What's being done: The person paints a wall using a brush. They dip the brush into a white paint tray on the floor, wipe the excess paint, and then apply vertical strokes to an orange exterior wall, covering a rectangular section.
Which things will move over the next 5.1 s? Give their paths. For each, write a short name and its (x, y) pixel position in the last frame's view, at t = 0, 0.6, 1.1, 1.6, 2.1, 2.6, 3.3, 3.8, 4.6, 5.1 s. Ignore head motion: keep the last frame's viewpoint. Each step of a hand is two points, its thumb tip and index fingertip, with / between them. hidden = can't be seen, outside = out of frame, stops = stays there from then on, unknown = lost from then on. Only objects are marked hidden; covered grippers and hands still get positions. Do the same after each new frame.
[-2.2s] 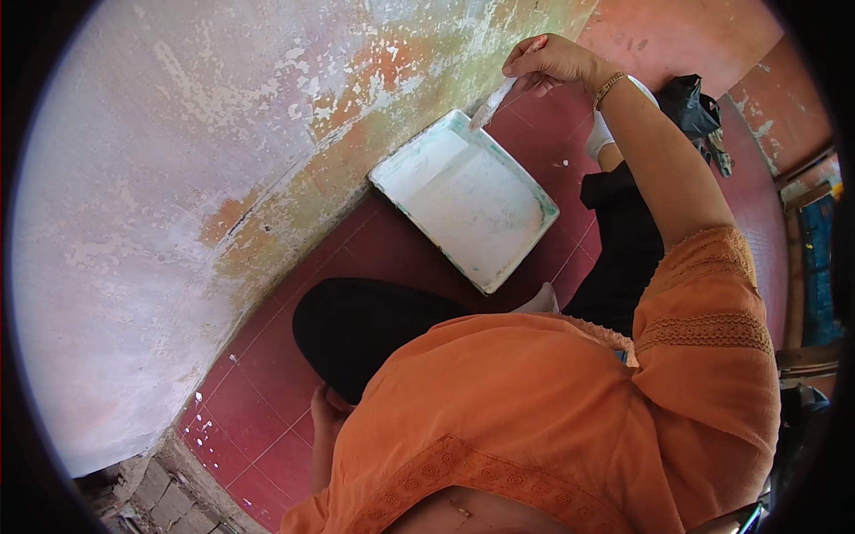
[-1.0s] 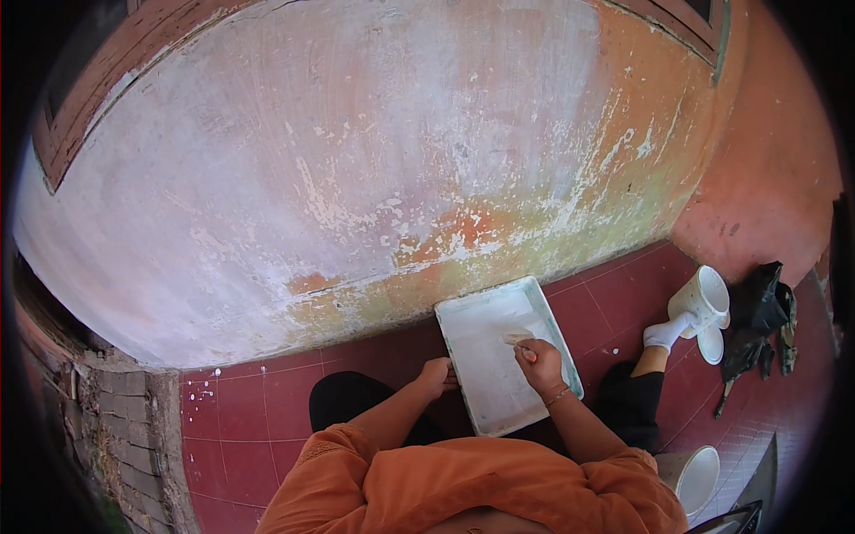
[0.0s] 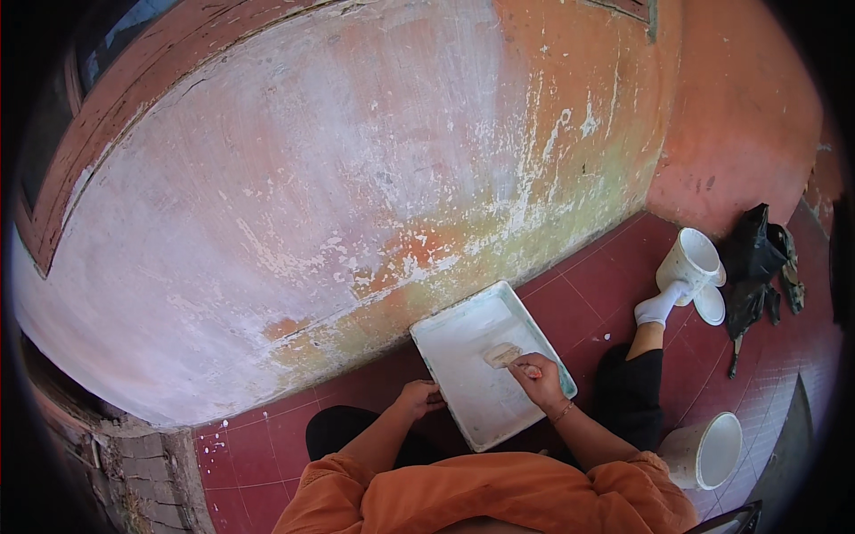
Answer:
paintbrush with orange-tipped handle: (513, 360) (518, 364) (522, 365) (548, 244) (492, 176) (489, 242) (466, 218) (436, 202) (449, 315) (385, 123)
right hand: (512, 368)/(515, 365) (530, 361)/(528, 365) (530, 364)/(530, 368) (568, 274)/(571, 264) (499, 204)/(505, 200) (490, 234)/(496, 239) (465, 243)/(471, 227) (430, 196)/(444, 208) (444, 318)/(451, 312) (366, 121)/(393, 138)

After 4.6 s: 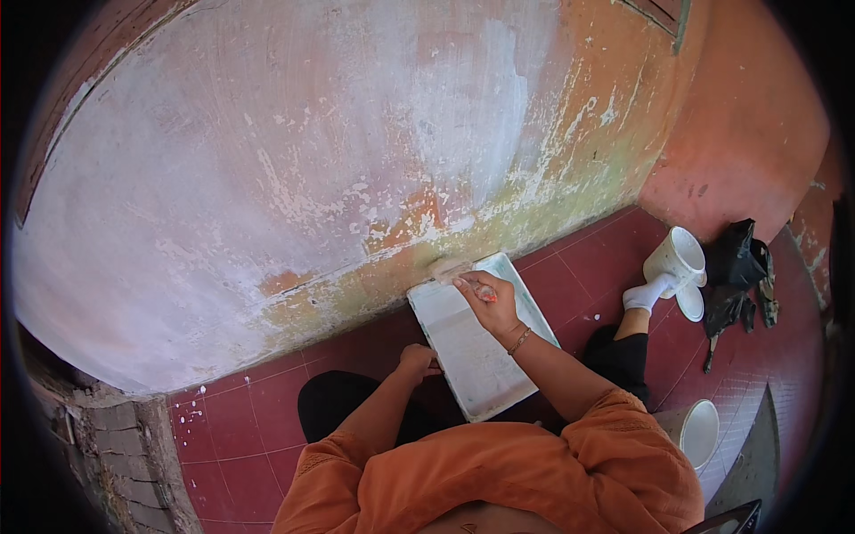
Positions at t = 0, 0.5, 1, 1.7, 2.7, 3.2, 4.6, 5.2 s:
paintbrush with orange-tipped handle: (462, 278) (455, 71) (434, 235) (462, 100) (457, 192) (425, 226) (429, 286) (407, 132)
left hand: (437, 351)/(440, 351) (430, 348)/(439, 349) (431, 346)/(442, 348) (432, 346)/(442, 348) (430, 345)/(442, 348) (433, 346)/(443, 348) (411, 342)/(438, 351) (394, 344)/(413, 362)
right hand: (458, 280)/(463, 275) (438, 64)/(457, 88) (427, 270)/(434, 250) (462, 103)/(467, 101) (454, 189)/(459, 190) (422, 261)/(429, 241) (424, 305)/(430, 293) (400, 140)/(405, 132)

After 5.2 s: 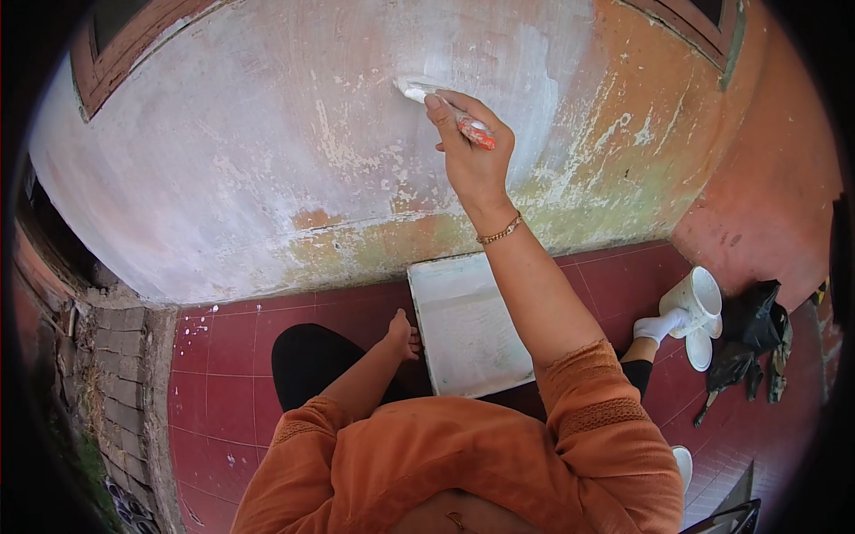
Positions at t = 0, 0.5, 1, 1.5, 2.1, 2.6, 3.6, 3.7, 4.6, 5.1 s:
paintbrush with orange-tipped handle: (438, 105) (425, 236) (416, 206) (399, 47) (407, 260) (337, 30) (322, 106) (306, 54) (335, 198) (294, 32)
left hand: (402, 309)/(416, 333) (405, 319)/(429, 347) (397, 315)/(424, 341) (404, 318)/(432, 339) (403, 314)/(433, 333) stops
right hand: (430, 109)/(438, 106) (414, 263)/(422, 243) (407, 201)/(417, 204) (392, 68)/(402, 51) (398, 259)/(407, 248) (320, 43)/(335, 40) (306, 93)/(330, 99) (289, 45)/(311, 46) (324, 198)/(338, 197) (285, 58)/(297, 29)

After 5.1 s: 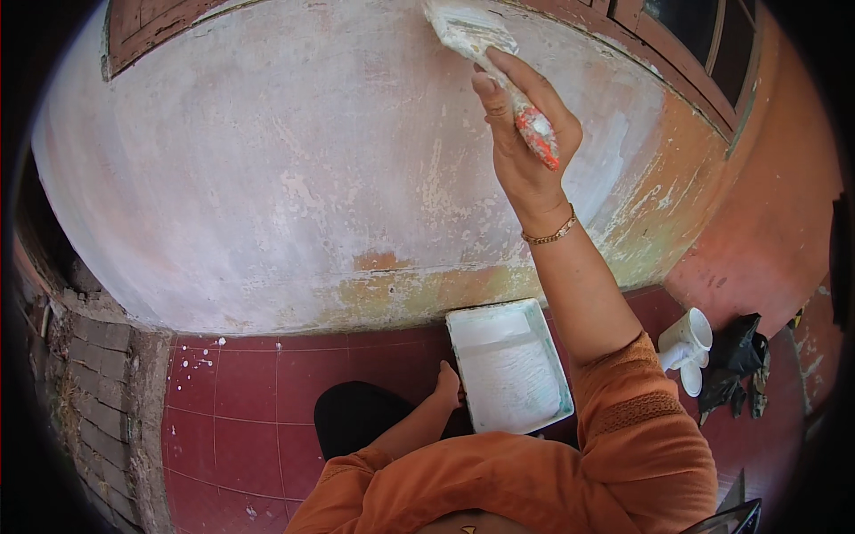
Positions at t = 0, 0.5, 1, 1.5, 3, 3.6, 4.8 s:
paintbrush with orange-tipped handle: (492, 67) (442, 239) (531, 115) (506, 202) (611, 69) (472, 293) (496, 73)
right hand: (473, 90)/(493, 65) (439, 258)/(440, 240) (516, 143)/(532, 127) (507, 188)/(512, 203) (600, 73)/(597, 74) (465, 289)/(474, 280) (483, 100)/(493, 74)

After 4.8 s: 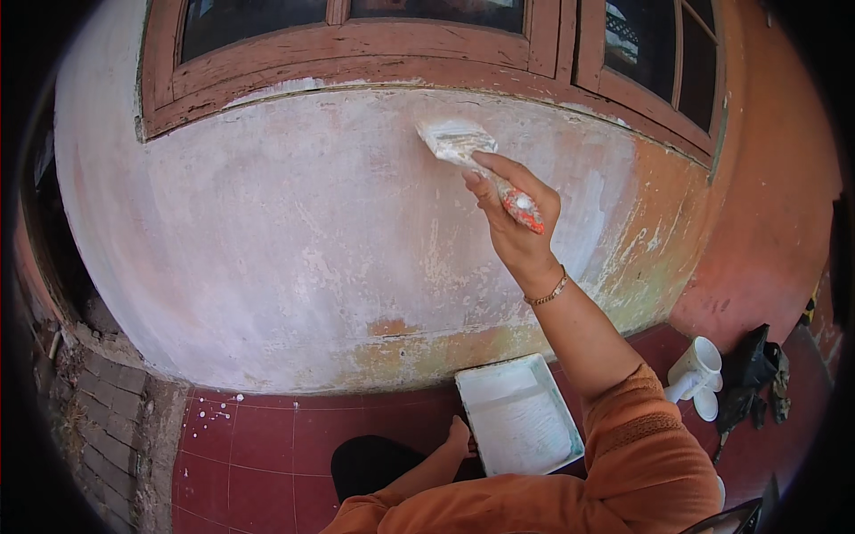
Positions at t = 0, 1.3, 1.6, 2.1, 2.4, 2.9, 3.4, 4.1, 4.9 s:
paintbrush with orange-tipped handle: (474, 163) (428, 155) (416, 247) (409, 268) (420, 87) (429, 344) (496, 164) (478, 342) (407, 312)
right hand: (466, 187)/(473, 164) (412, 191)/(429, 158) (407, 286)/(415, 259) (399, 266)/(414, 276) (399, 102)/(412, 113) (426, 369)/(430, 349) (491, 153)/(500, 168) (465, 370)/(477, 353) (400, 345)/(403, 320)

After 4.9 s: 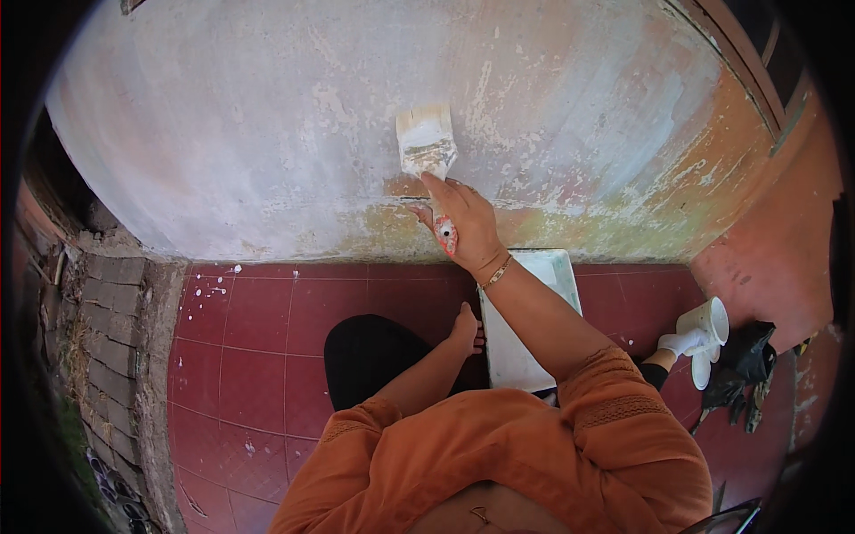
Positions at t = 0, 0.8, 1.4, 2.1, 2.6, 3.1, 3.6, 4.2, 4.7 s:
paintbrush with orange-tipped handle: (432, 170) (445, 205) (438, 199) (456, 198) (423, 211) (404, 208) (418, 228) (537, 267) (530, 286)
left hand: (465, 301)/(480, 324) (474, 304)/(486, 322) (469, 305)/(483, 326) (465, 305)/(480, 325) (472, 305)/(483, 324) (481, 307)/(486, 322) (478, 305)/(484, 322) (469, 305)/(473, 324) (461, 305)/(475, 326)
right hand: (418, 209)/(426, 178) (448, 203)/(450, 203) (441, 208)/(440, 197) (467, 200)/(462, 195) (412, 249)/(415, 224) (401, 254)/(400, 225) (416, 268)/(420, 241) (535, 268)/(538, 266) (528, 286)/(534, 283)

